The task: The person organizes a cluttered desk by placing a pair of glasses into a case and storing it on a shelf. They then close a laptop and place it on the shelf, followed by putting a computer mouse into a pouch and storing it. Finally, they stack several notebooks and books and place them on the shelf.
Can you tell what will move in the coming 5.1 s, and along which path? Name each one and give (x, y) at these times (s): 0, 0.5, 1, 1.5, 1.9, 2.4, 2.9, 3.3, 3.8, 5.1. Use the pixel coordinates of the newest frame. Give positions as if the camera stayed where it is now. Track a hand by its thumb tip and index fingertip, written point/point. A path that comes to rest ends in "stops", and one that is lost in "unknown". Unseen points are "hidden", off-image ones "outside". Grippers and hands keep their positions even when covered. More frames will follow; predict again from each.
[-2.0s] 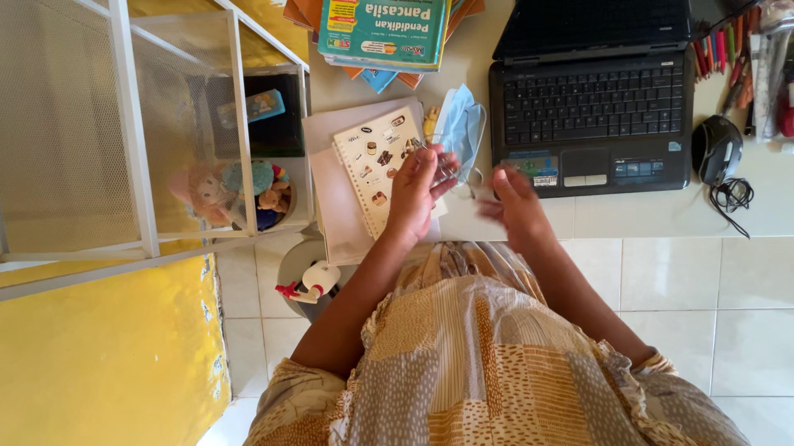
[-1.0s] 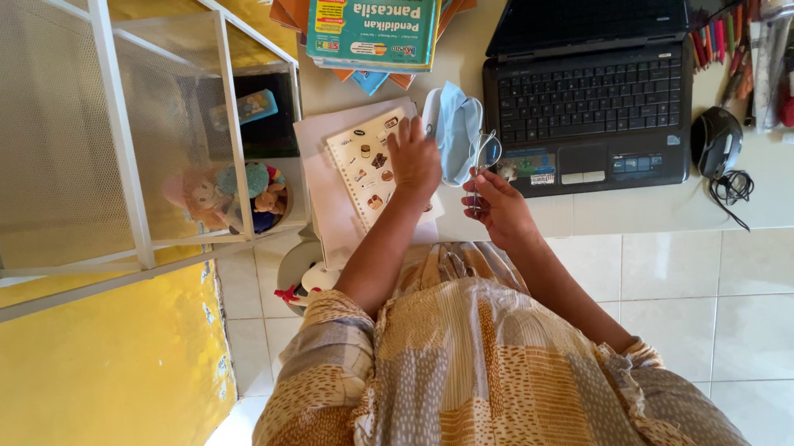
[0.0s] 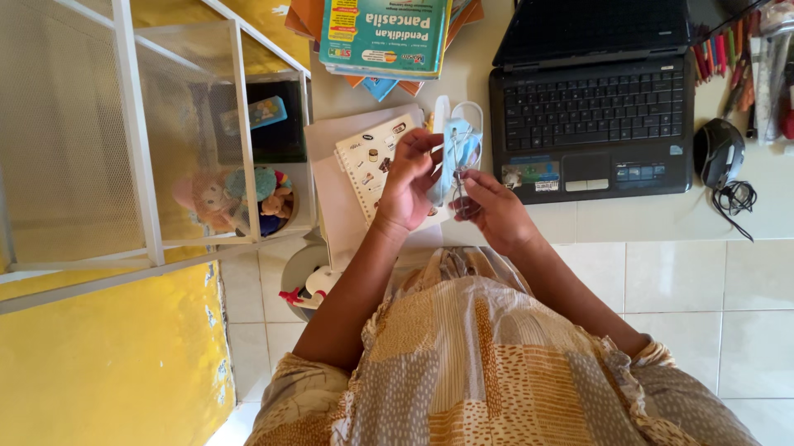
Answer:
thin-framed eyeglasses: (462, 171) (460, 171) (465, 172) (450, 169) (451, 182) (447, 200) hidden hidden hidden hidden
light blue lens cloth: (454, 159) (444, 161) (434, 170) (438, 179) (440, 187) (443, 190) (455, 184) (469, 191) (439, 193) (457, 188)
left hand: (425, 159)/(427, 137) (424, 149)/(436, 153) (388, 149)/(441, 135) (389, 161)/(448, 150) (417, 163)/(451, 165) (435, 169)/(448, 165) (458, 166)/(430, 153) (472, 174)/(457, 149) (419, 167)/(436, 167) (444, 162)/(448, 169)
right hand: (472, 180)/(457, 173) (477, 184)/(464, 177) (484, 184)/(476, 173) (465, 186)/(467, 167) (473, 187)/(464, 176) (493, 187)/(482, 178) (477, 173)/(440, 176) (472, 181)/(471, 156) (447, 202)/(444, 183) (458, 199)/(451, 187)

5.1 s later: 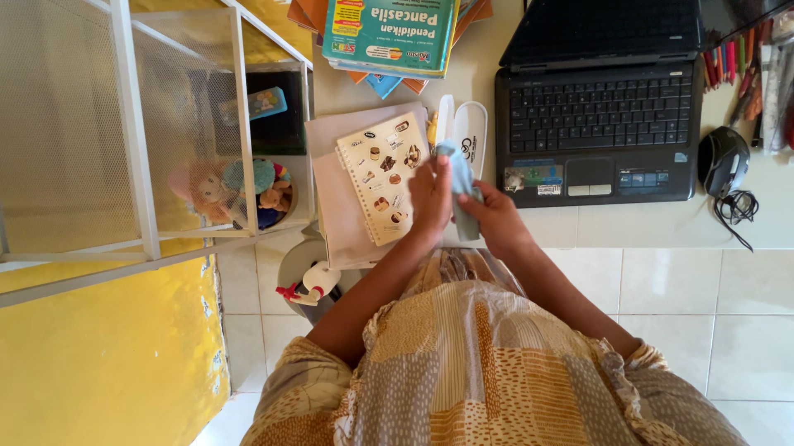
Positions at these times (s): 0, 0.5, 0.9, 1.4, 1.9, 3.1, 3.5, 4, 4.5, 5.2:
light blue lens cloth: (460, 186) (518, 164) (507, 172) (454, 216) (436, 211) (437, 202) (441, 203) (451, 194) (460, 199) hidden
white plastic glasses case: (463, 133) (450, 167) (448, 187) (462, 180) (458, 179) (453, 178) (450, 186) (444, 191) (451, 189) (462, 184)
left hand: (448, 160)/(451, 166) (418, 153)/(416, 146) (412, 157)/(431, 153) (419, 162)/(443, 153) (414, 161)/(441, 155) (409, 157)/(436, 150) (410, 170)/(426, 154) (391, 198)/(425, 154) (403, 207)/(416, 176) (425, 198)/(437, 158)
right hand: (461, 197)/(454, 185) (517, 176)/(515, 161) (517, 197)/(513, 165) (476, 226)/(454, 203) (460, 214)/(455, 194) (455, 229)/(450, 206) (455, 232)/(464, 193) (485, 220)/(502, 149) (493, 219)/(509, 166) (500, 210)/(511, 181)

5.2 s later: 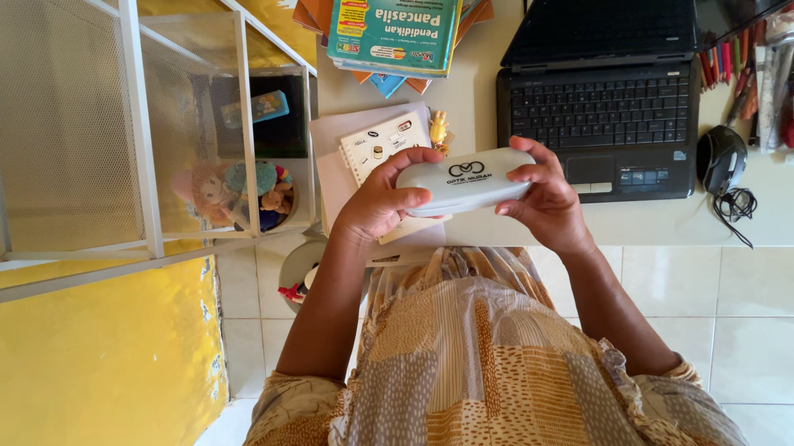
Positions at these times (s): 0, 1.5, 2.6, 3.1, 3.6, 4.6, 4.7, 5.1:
white plastic glasses case: (465, 182) (471, 180) (454, 181) (453, 177) (457, 184) (335, 196) (306, 191) (126, 187)
left hand: (424, 198)/(436, 158) (417, 175)/(427, 145) (454, 193)/(415, 125) (451, 193)/(415, 124) (446, 188)/(429, 127) (257, 197)/(238, 191) (203, 208)/(204, 199) (109, 237)/(110, 226)
right hand: (498, 210)/(509, 181) (487, 220)/(494, 174) (491, 191)/(481, 163) (482, 204)/(470, 174) (488, 202)/(482, 181) (330, 226)/(320, 204) (294, 217)/(289, 195) (81, 206)/(84, 203)

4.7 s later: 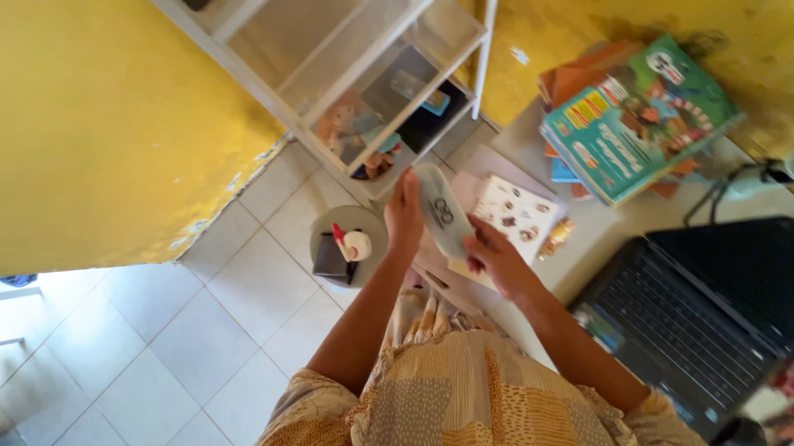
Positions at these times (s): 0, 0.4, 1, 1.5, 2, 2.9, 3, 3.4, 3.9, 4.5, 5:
white plastic glasses case: (442, 212) (313, 89) (283, 87) (284, 92) (298, 103) stops
black ASUS laptop: (695, 322) (695, 322) (695, 322) (695, 322) (695, 322) (725, 352) (716, 351) (719, 372) (689, 359) (695, 365) (702, 369)
left hand: (414, 178)/(411, 168) (322, 133)/(322, 123) (298, 106)/(294, 95) (300, 114)/(297, 105) (422, 203)/(425, 200) (610, 395)/(621, 369) (610, 390)/(618, 364) (625, 316)/(631, 330) (603, 338)/(592, 321) stops
right hand: (468, 240)/(467, 218) (331, 99)/(326, 95) (285, 77)/(289, 79) (298, 91)/(309, 84) (507, 226)/(511, 215) outside outside (730, 427)/(744, 420) (662, 414)/(672, 407) (653, 411)/(664, 404) (650, 411)/(662, 404)

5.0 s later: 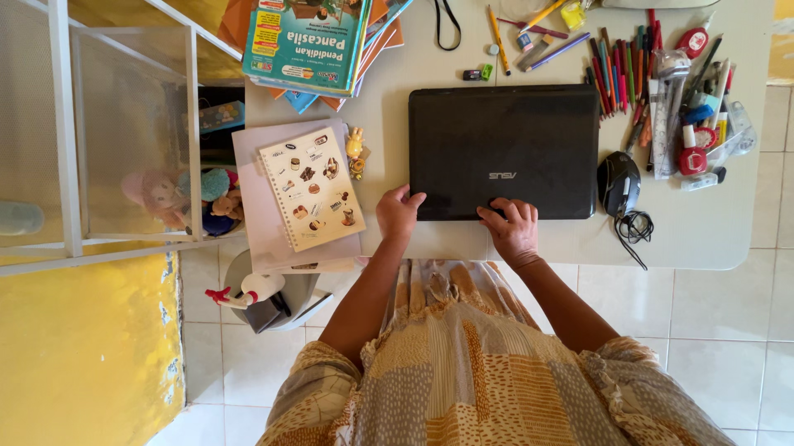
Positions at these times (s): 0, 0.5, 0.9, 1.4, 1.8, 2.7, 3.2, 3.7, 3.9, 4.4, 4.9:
black ASUS laptop: (504, 152) (512, 172) stops
gray and yellow cleaning cloth: (263, 311) (263, 311) (263, 311) (238, 347) (241, 346) (185, 312) (599, 191) (587, 151) (518, 125) (610, 172) (461, 117)
white spray bottle with red nozzle: (254, 287) (254, 287) (254, 287) (254, 287) (254, 287) (270, 321) (248, 314) stops
left hand: (423, 196)/(406, 186) (414, 201)/(404, 191) (281, 299)/(271, 299) (252, 351)/(224, 357) (247, 341)/(222, 358) (186, 338)/(166, 330) (378, 231)/(383, 223) (408, 188)/(408, 183) (401, 187)/(408, 185) (394, 190)/(414, 190) (371, 198)/(394, 195)
right hand: (481, 222)/(481, 210) (456, 216)/(457, 206) (323, 307)/(318, 301) (256, 363)/(254, 359) (255, 367)/(253, 362) (237, 330)/(243, 304) (526, 190)/(541, 158) (548, 164)/(557, 132) (478, 153)/(475, 120) (564, 185)/(582, 159) (424, 155)/(425, 123)

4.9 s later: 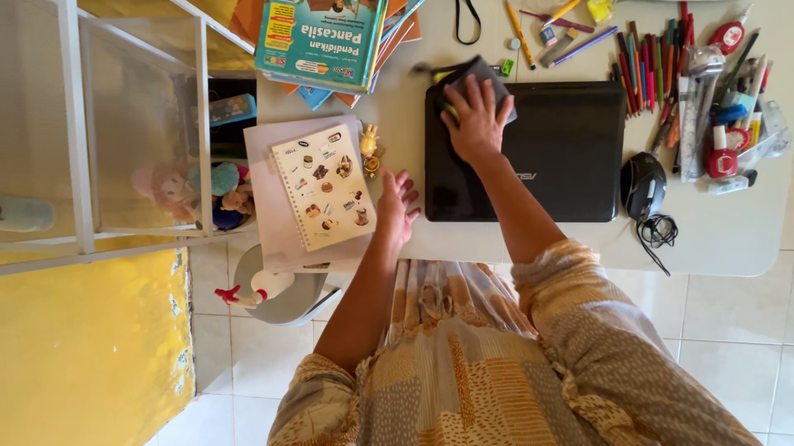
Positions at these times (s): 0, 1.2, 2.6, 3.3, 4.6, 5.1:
black ASUS laptop: (524, 152) (524, 152) (520, 153) (520, 169) (34, 123) outside
gray and yellow cleaning cloth: (473, 95) (449, 184) (368, 188) stops
left hand: (384, 173)/(405, 172) (377, 177)/(390, 172) (433, 173)/(421, 166) (438, 176)/(426, 184) outside outside
right hand: (436, 131)/(439, 100) (443, 219)/(435, 189) (603, 172)/(626, 169) (623, 163)/(617, 185) (103, 43)/(101, 28) outside

